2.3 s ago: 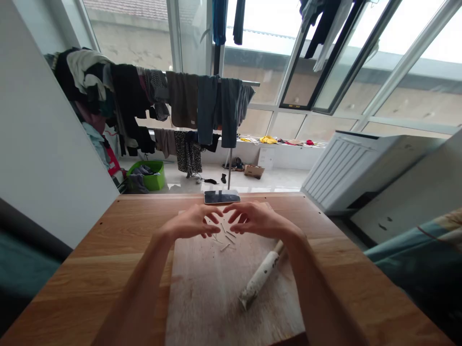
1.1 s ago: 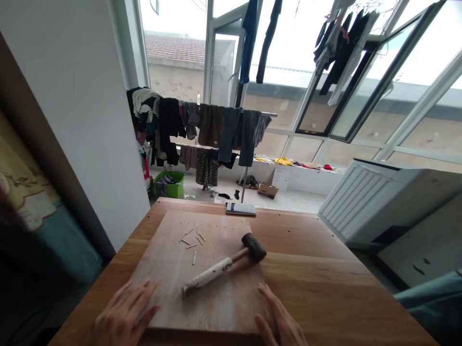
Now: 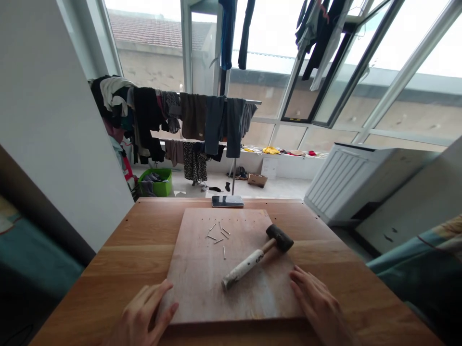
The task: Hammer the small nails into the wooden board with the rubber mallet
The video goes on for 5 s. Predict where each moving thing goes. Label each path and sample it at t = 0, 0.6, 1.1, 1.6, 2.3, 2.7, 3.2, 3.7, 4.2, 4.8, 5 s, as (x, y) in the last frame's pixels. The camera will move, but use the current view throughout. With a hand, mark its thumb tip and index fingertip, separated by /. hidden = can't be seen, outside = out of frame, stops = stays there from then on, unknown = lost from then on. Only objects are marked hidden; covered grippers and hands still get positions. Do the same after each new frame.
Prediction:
square wooden board: (230, 258) (238, 258) stops
rubber mallet with white handle: (256, 257) (271, 252) (284, 248) (274, 240) (279, 238) (279, 239) (280, 239) (290, 235) (285, 237) stops
small nail: hidden hidden hidden hidden (251, 230) (259, 220) (260, 212) (262, 213) stops
left hand: (170, 304)/(173, 286) (221, 237)/(216, 222) (223, 240)/(218, 226) (228, 234)/(221, 220) (252, 237)/(252, 235) (256, 239)/(255, 237) (261, 210)/(260, 207) (261, 214)/(264, 213) (261, 216)/(263, 209) stops

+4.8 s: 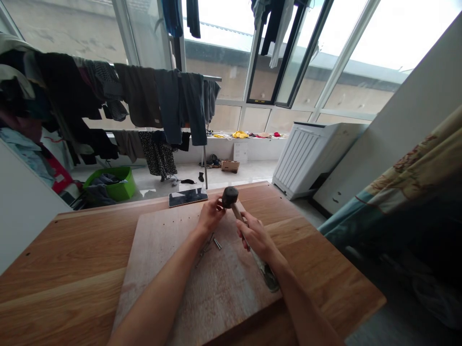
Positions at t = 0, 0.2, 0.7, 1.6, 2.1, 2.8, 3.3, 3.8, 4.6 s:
rubber mallet with white handle: (247, 235) (248, 230) (247, 230) (245, 231) (241, 232) (242, 233) (244, 231) (244, 232) (236, 235)
small nail: hidden hidden (221, 234) (216, 209) stops
small nail: hidden hidden hidden hidden hidden hidden (218, 242) (206, 205) (207, 211)
left hand: (225, 209)/(228, 199) (227, 207)/(226, 199) (215, 236)/(221, 235) (216, 209)/(217, 208) (216, 209)/(217, 204) (216, 215)/(215, 208) (214, 245)/(218, 244) (209, 206)/(211, 200) (209, 213)/(211, 208)
right hand: (236, 219)/(234, 220) (240, 214)/(238, 216) (239, 216)/(238, 219) (235, 216)/(234, 219) (230, 219)/(228, 219) (231, 218)/(230, 220) (235, 216)/(234, 217) (234, 216)/(233, 219) (226, 222)/(224, 222)

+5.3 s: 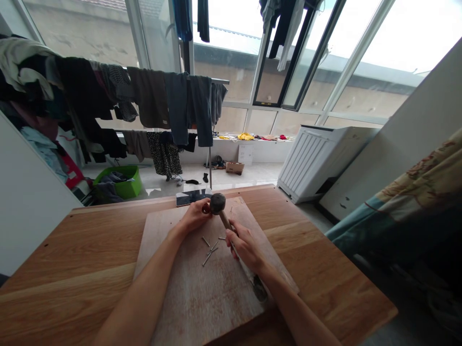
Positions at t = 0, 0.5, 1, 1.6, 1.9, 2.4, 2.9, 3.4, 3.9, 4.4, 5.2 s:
rubber mallet with white handle: (235, 241) (249, 233) (245, 235) (226, 235) (226, 241) (225, 242) (226, 242) (228, 242) (227, 241) (225, 243) (223, 244)
small nail: (222, 239) (227, 243) (200, 209) (204, 214) stops
small nail: (206, 241) (206, 241) (206, 241) (206, 241) (206, 241) (206, 241) (206, 241) (201, 239) (193, 212) (193, 217) (196, 217)
left hand: (211, 215)/(214, 210) (222, 248)/(222, 243) (205, 211)/(209, 205) (204, 215)/(207, 212) (205, 215)/(207, 203) (204, 215)/(207, 207) (205, 219)/(203, 211) (196, 240)/(198, 239) (189, 221)/(194, 221) (187, 219)/(191, 221) (195, 219)/(199, 218)
right hand: (226, 230)/(222, 230) (243, 216)/(241, 217) (239, 219)/(236, 219) (219, 218)/(217, 220) (218, 225)/(215, 223) (216, 229)/(211, 225) (217, 227)/(213, 225) (219, 224)/(217, 225) (219, 224)/(217, 225) (218, 226)/(215, 227) (215, 227)/(214, 232)

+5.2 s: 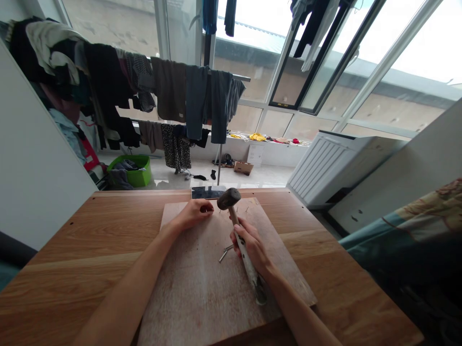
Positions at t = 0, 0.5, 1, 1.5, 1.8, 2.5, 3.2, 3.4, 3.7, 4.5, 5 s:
rubber mallet with white handle: (242, 242) (237, 244) (236, 246) (246, 237) (248, 237) (245, 238) (245, 239) (243, 239) (238, 244) (232, 246) (228, 247)
small nail: hidden hidden hidden (229, 249) (230, 248) (200, 211) (205, 213) stops
left hand: (210, 213)/(214, 213) (211, 213)/(214, 213) (210, 213)/(214, 213) (222, 230)/(217, 227) (228, 249)/(226, 248) (197, 212)/(200, 215) (203, 215)/(205, 217) (204, 215)/(205, 217) (204, 214)/(205, 214) (203, 213)/(204, 215) (201, 214)/(201, 216)
right hand: (234, 224)/(232, 229) (228, 229)/(222, 225) (227, 229)/(221, 226) (240, 220)/(236, 221) (244, 218)/(243, 224) (241, 219)/(237, 218) (240, 220)/(236, 222) (238, 221)/(233, 222) (232, 227)/(226, 226) (223, 231)/(215, 226) (218, 234)/(212, 223)

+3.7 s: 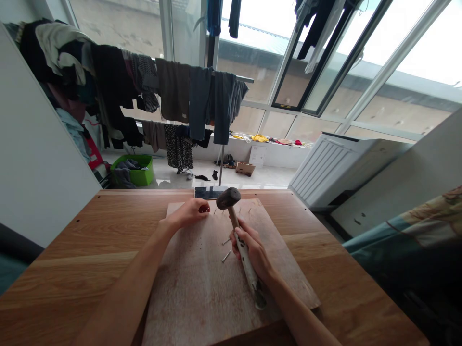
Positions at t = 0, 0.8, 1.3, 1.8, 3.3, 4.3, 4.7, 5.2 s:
rubber mallet with white handle: (241, 244) (236, 246) (232, 247) (239, 243) (244, 240) (223, 245) (242, 235) (249, 233)
small nail: (226, 241) (226, 241) (226, 241) (226, 241) (199, 212) stops
left hand: (208, 214)/(208, 214) (206, 213)/(207, 215) (204, 214)/(204, 216) (212, 215)/(207, 214) (198, 216)/(201, 214) (198, 216)/(201, 216) (215, 224)/(211, 220) (224, 256)/(221, 252)
right hand: (235, 228)/(229, 226) (227, 232)/(219, 226) (222, 234)/(215, 223) (233, 227)/(227, 220) (238, 223)/(233, 223) (212, 231)/(207, 221) (236, 220)/(232, 219) (248, 217)/(245, 221)

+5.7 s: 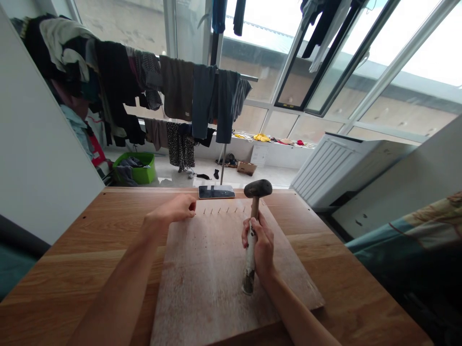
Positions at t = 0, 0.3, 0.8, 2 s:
rubber mallet with white handle: (253, 234) (251, 233) (241, 239) (248, 255)
right hand: (251, 217)/(248, 220) (250, 218)/(246, 218) (236, 223)/(230, 218) (237, 234)/(234, 224)

